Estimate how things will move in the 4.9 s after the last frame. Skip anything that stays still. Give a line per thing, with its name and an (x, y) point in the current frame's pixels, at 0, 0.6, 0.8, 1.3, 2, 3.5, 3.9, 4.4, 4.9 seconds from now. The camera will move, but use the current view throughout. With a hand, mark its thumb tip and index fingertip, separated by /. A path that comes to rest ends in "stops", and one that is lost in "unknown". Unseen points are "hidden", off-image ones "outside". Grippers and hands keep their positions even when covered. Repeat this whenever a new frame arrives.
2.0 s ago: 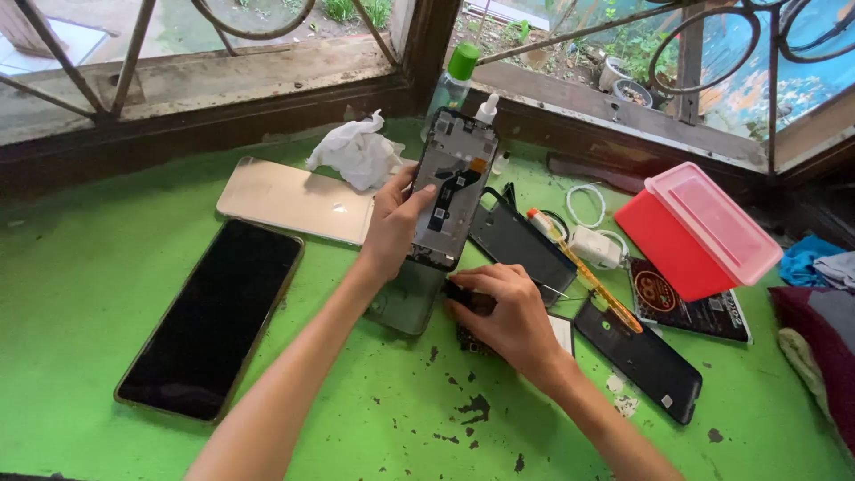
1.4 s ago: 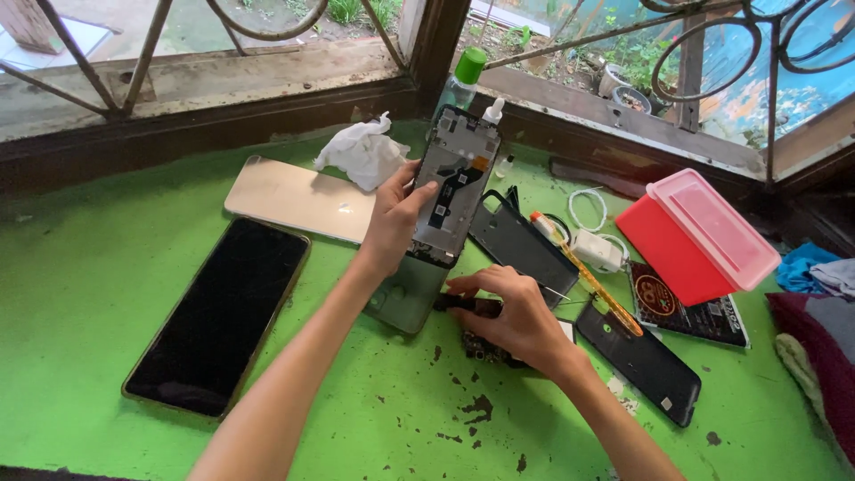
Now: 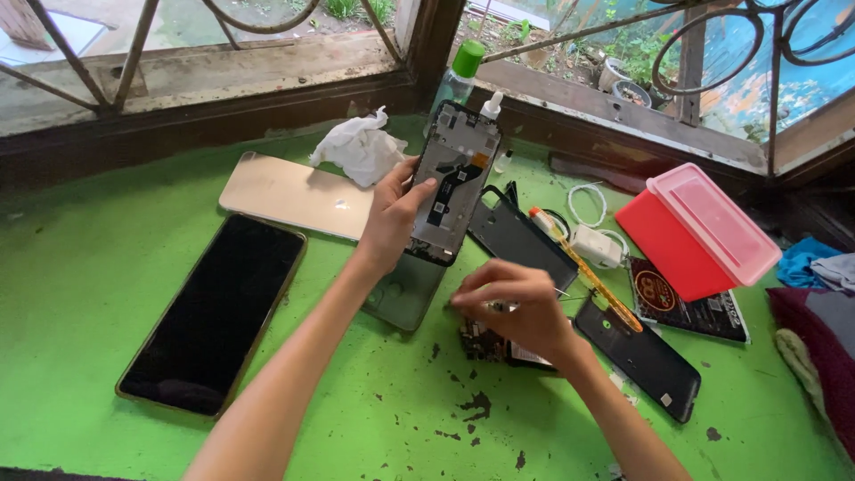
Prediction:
phone display frame with black flex cable: (452, 183) (477, 210) (483, 219) (483, 226) (471, 218) (480, 229) (481, 231) (483, 238) (485, 258)
small black speaker module: (490, 296) (508, 264) (510, 265) (512, 264) (486, 275) (483, 291) (483, 291) (483, 291) hidden
small blue circuit board with thin wire: hidden (533, 316) (533, 316) (533, 316) hidden (527, 304) (529, 309) (537, 293) (565, 265)
left hand: (434, 178)/(441, 155) (462, 208)/(467, 184) (467, 217)/(477, 193) (466, 220)/(480, 202) (449, 209)/(461, 190) (459, 220)/(471, 204) (460, 223)/(471, 209) (472, 227)/(485, 213) (471, 241)/(485, 224)
right hand: (457, 309)/(454, 309) (515, 259)/(522, 239) (515, 260)/(523, 243) (519, 263)/(526, 240) (482, 274)/(485, 265) (534, 308)/(529, 303) (530, 315)/(528, 306) (541, 298)/(532, 290) (574, 272)/(569, 256)

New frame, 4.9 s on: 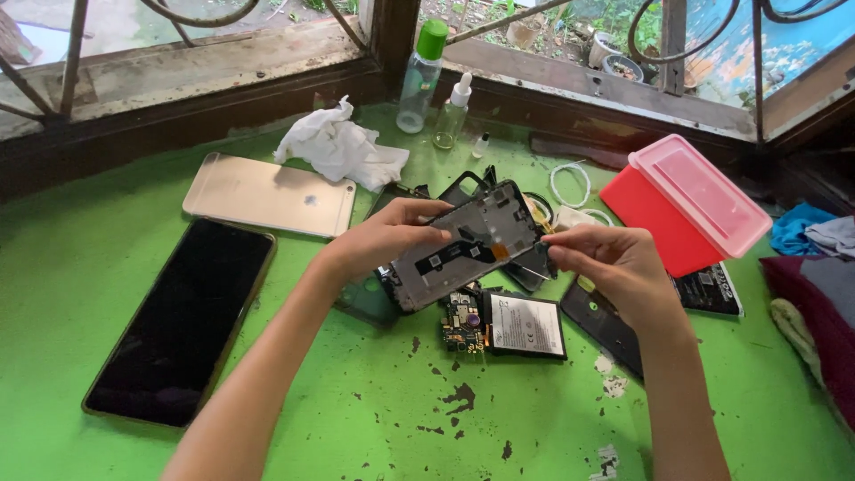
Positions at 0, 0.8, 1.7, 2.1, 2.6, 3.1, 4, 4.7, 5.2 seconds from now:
phone display frame with black flex cable: (461, 247) (475, 284) (474, 287) (473, 285) (473, 285) (479, 273) (460, 192) (461, 190) (481, 197)
small blue circuit board with thin wire: (542, 249) (553, 251) (552, 259) (552, 258) (553, 258) (559, 252) (520, 259) (530, 244) (557, 232)
left hand: (444, 231)/(460, 212) (462, 270)/(488, 248) (463, 274)/(487, 252) (456, 269)/(481, 248) (451, 267)/(476, 249) (468, 266)/(496, 245) (456, 194)/(452, 186) (460, 210)/(455, 192) (455, 192)/(481, 188)
right hand: (552, 256)/(546, 240) (560, 248)/(564, 230) (559, 255)/(563, 237) (561, 257)/(562, 241) (560, 258)/(563, 241) (562, 249)/(569, 232) (521, 257)/(522, 242) (541, 244)/(539, 233) (567, 232)/(567, 221)

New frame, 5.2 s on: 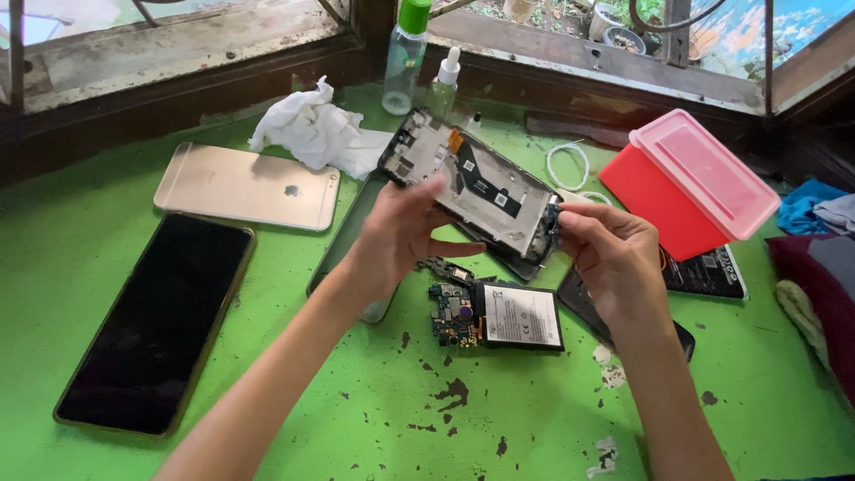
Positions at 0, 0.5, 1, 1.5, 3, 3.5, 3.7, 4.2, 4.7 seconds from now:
phone display frame with black flex cable: (469, 184) (467, 196) (475, 212) (463, 215) (463, 224) (463, 229) (464, 228) (474, 238) (473, 238)
small blue circuit board with thin wire: (552, 219) (552, 218) (564, 222) (575, 219) (593, 209) (591, 204) (598, 197) (590, 211) (589, 221)
left hand: (440, 180)/(469, 173) (395, 151)/(459, 165) (420, 179)/(464, 168) (408, 179)/(454, 160) (423, 171)/(455, 176) (420, 176)/(457, 186) (419, 183)/(457, 184) (423, 206)/(475, 180) (425, 202)/(474, 177)
right hand: (562, 219)/(562, 207) (564, 218)/(561, 207) (575, 219)/(573, 206) (598, 214)/(597, 212) (593, 215)/(598, 177) (608, 210)/(607, 192) (617, 209)/(608, 196) (597, 223)/(587, 179) (600, 219)/(591, 195)

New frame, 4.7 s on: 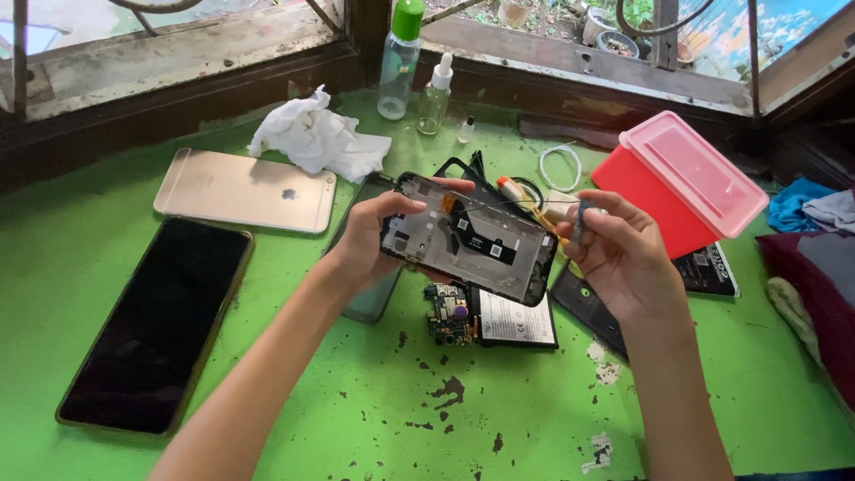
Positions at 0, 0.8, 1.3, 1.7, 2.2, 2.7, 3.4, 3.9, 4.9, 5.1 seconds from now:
small blue circuit board with thin wire: (581, 220) (557, 228) (555, 236) (558, 230) (555, 233) (549, 236) stops
left hand: (420, 203)/(468, 178) (410, 201)/(440, 176) (422, 202)/(461, 171) stops
right hand: (592, 218)/(583, 196) (562, 231)/(565, 205) (557, 238)/(565, 222) (563, 228)/(570, 213) (559, 232)/(567, 216) (553, 237)/(562, 218) (554, 246)/(564, 227) (545, 240)/(559, 221) stops

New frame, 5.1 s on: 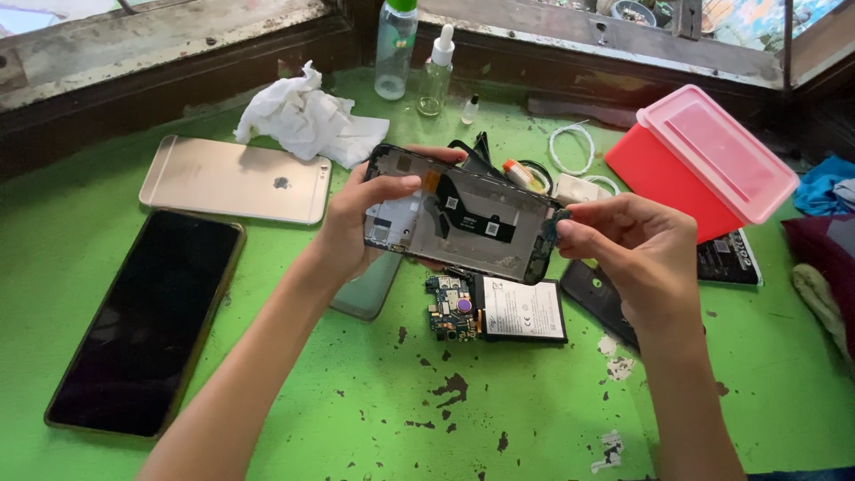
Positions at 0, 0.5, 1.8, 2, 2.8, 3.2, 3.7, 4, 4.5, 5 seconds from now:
phone display frame with black flex cable: (462, 214) (460, 216) (460, 214) (460, 213) (462, 218) (467, 223) (475, 241) (497, 254) (500, 263) (502, 267)
small blue circuit board with thin wire: (553, 228) (551, 230) (564, 226) (563, 225) (581, 229) (580, 237) (592, 239) (557, 231) (532, 232) (530, 231)
left hand: (416, 186)/(459, 157) (415, 184)/(458, 158) (409, 181)/(456, 155) (394, 182)/(406, 184) (412, 185)/(463, 159) (428, 201)/(465, 167) (446, 215)/(488, 187) (483, 233)/(503, 204) (502, 235)/(513, 233) (503, 238)/(510, 236)
right hand: (558, 228)/(567, 211) (555, 229)/(563, 212) (570, 229)/(578, 212) (573, 229)/(578, 211) (591, 229)/(587, 212) (585, 228)/(591, 216) (597, 225)/(579, 202) (580, 236)/(566, 217) (536, 252)/(554, 188) (537, 255)/(550, 221)

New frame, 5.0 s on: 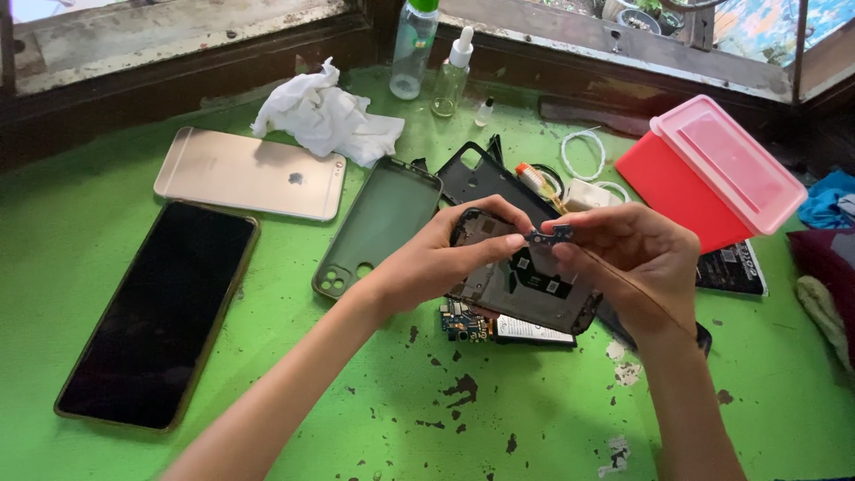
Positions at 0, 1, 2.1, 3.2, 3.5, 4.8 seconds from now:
phone display frame with black flex cable: (521, 270) (517, 268) (512, 225) (502, 203) (498, 200) (490, 197)
small blue circuit board with thin wire: (549, 235) (536, 245) (630, 189) (608, 195) (612, 197) (593, 194)
left hand: (523, 240)/(529, 239) (518, 233)/(520, 240) (485, 193)/(494, 189) (460, 184)/(471, 157) (455, 183)/(467, 156) (445, 178)/(459, 149)
right hand: (554, 259)/(568, 226) (549, 253)/(556, 232) (630, 208)/(630, 211) (610, 211)/(620, 212) (620, 213)/(624, 203) (605, 212)/(601, 198)

